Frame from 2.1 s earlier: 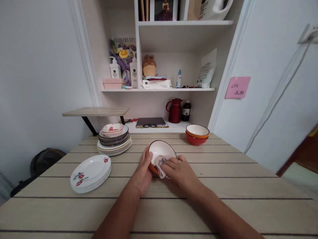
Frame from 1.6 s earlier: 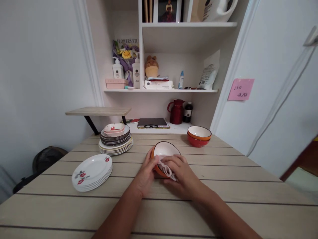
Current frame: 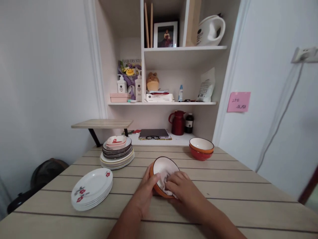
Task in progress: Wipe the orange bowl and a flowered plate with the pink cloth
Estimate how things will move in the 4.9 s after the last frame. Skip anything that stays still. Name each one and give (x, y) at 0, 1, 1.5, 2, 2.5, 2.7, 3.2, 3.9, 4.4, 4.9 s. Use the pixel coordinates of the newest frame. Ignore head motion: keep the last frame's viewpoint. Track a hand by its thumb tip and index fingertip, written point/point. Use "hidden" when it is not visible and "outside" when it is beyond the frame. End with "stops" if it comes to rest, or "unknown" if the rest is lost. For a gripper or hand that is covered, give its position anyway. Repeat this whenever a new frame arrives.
orange bowl with white inside: (165, 176) (166, 172) (164, 177) (164, 174) (159, 178) (159, 179) (163, 175) (166, 172) (163, 177) (163, 175)
pink cloth: (166, 183) (164, 180) (163, 184) (162, 182) (161, 184) (160, 186) (161, 183) (166, 179) (165, 183) (165, 181)
left hand: (161, 173)/(159, 162) (162, 174)/(159, 161) (156, 169)/(162, 167) (155, 166)/(159, 164) (151, 167)/(158, 169) (150, 166)/(159, 170) (151, 163)/(164, 165) (161, 170)/(160, 161) (157, 171)/(159, 165) (156, 168)/(161, 163)
right hand: (172, 197)/(165, 193) (167, 193)/(163, 192) (167, 197)/(163, 194) (163, 195)/(160, 192) (164, 190)/(163, 193) (161, 197)/(161, 196) (166, 197)/(161, 193) (168, 192)/(161, 185) (170, 199)/(163, 192) (167, 193)/(161, 190)

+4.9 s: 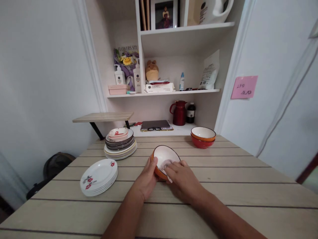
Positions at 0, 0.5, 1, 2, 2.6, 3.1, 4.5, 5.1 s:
pink cloth: (167, 168) (168, 169) (168, 168) (166, 171) (169, 174) (167, 169) (171, 175) (171, 180)
left hand: (158, 156)/(163, 152) (163, 160)/(165, 155) (157, 157)/(166, 160) (152, 154)/(164, 159) (165, 161)/(164, 153) (164, 161)/(162, 153) (164, 162)/(164, 156) (165, 162)/(164, 156)
right hand: (169, 179)/(164, 177) (171, 180)/(166, 178) (176, 179)/(167, 178) (173, 183)/(167, 182) (172, 184)/(161, 178) (173, 181)/(168, 180) (172, 179)/(178, 181) (168, 193)/(168, 185)

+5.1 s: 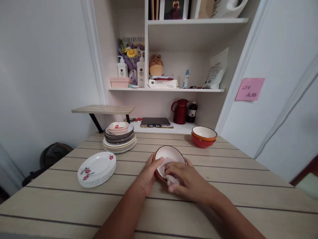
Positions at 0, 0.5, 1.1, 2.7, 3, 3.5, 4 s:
orange bowl with white inside: (169, 163) (165, 163) (167, 156) (164, 159) stops
pink cloth: (170, 176) (171, 172) (168, 168) (166, 173) stops
left hand: (166, 158)/(165, 152) (163, 160)/(163, 153) (156, 151)/(160, 145) (154, 149)/(151, 144) (156, 151)/(153, 144) (161, 154)/(155, 145) (161, 157)/(158, 146)
right hand: (167, 189)/(167, 181) (174, 178)/(170, 179) (172, 174)/(165, 171) (169, 179)/(162, 173) (170, 181)/(162, 173) (173, 182)/(164, 175) (171, 182)/(162, 176)

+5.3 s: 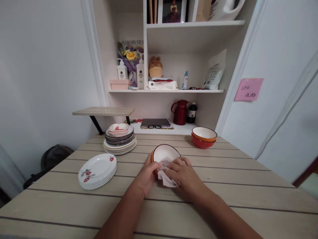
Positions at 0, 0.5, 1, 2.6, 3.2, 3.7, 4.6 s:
left hand: (163, 165)/(162, 150) (158, 156)/(160, 153) (157, 154)/(153, 145) (158, 154)/(154, 146) (164, 164)/(163, 153) (159, 161)/(161, 153) (158, 154)/(160, 146)
right hand: (169, 179)/(164, 177) (172, 179)/(163, 176) (170, 178)/(165, 175) (170, 180)/(163, 173) (168, 181)/(166, 180) (173, 176)/(166, 175) (177, 180)/(164, 169)

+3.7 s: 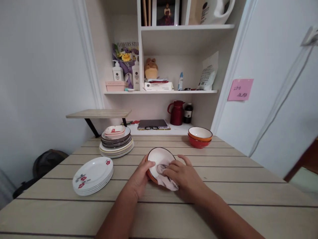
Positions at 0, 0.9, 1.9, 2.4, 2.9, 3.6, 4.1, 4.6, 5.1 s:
orange bowl with white inside: (161, 165) (163, 158) (164, 164) (169, 172) (163, 169) (174, 178) (171, 174) (169, 164) (173, 156)
pink cloth: (166, 178) (167, 171) (166, 173) (169, 181) (166, 176) (179, 186) (177, 182) (174, 171) (175, 158)
left hand: (156, 163)/(158, 155) (155, 156)/(157, 148) (159, 165)/(159, 150) (165, 172)/(165, 155) (159, 163)/(161, 156) (162, 170)/(169, 158) unknown
right hand: (170, 177)/(163, 177) (174, 181)/(162, 171) (165, 177)/(165, 180) (169, 172)/(165, 176) (167, 192)/(161, 181) (179, 155)/(172, 152) (174, 169)/(169, 173) (174, 159)/(171, 156) (182, 151)/(182, 148)

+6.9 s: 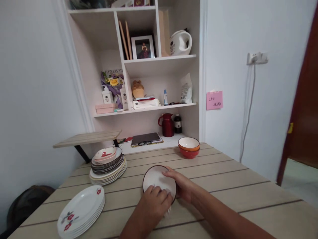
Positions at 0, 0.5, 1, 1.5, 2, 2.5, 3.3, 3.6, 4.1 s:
orange bowl with white inside: (159, 184) (160, 175) (163, 181) (159, 174) (164, 179) (158, 178) (156, 176) (157, 176) (162, 176)
pink cloth: (166, 206) (172, 190) (163, 190) (162, 183) (172, 194) (166, 191) (166, 190) (167, 190) (169, 186)
left hand: (168, 201)/(170, 195) (169, 186)/(173, 177) (162, 195)/(168, 189) (170, 188)/(173, 178) (171, 195)/(177, 185) (170, 191)/(169, 184) (163, 188)/(170, 182) (162, 188)/(169, 182) (162, 191)/(172, 182)
right hand: (162, 174)/(160, 168) (167, 166)/(165, 162) (167, 170)/(164, 163) (165, 173)/(165, 160) (168, 169)/(165, 162) (162, 181)/(162, 164) (163, 174)/(161, 164) (164, 174)/(161, 164) (167, 170)/(165, 164)

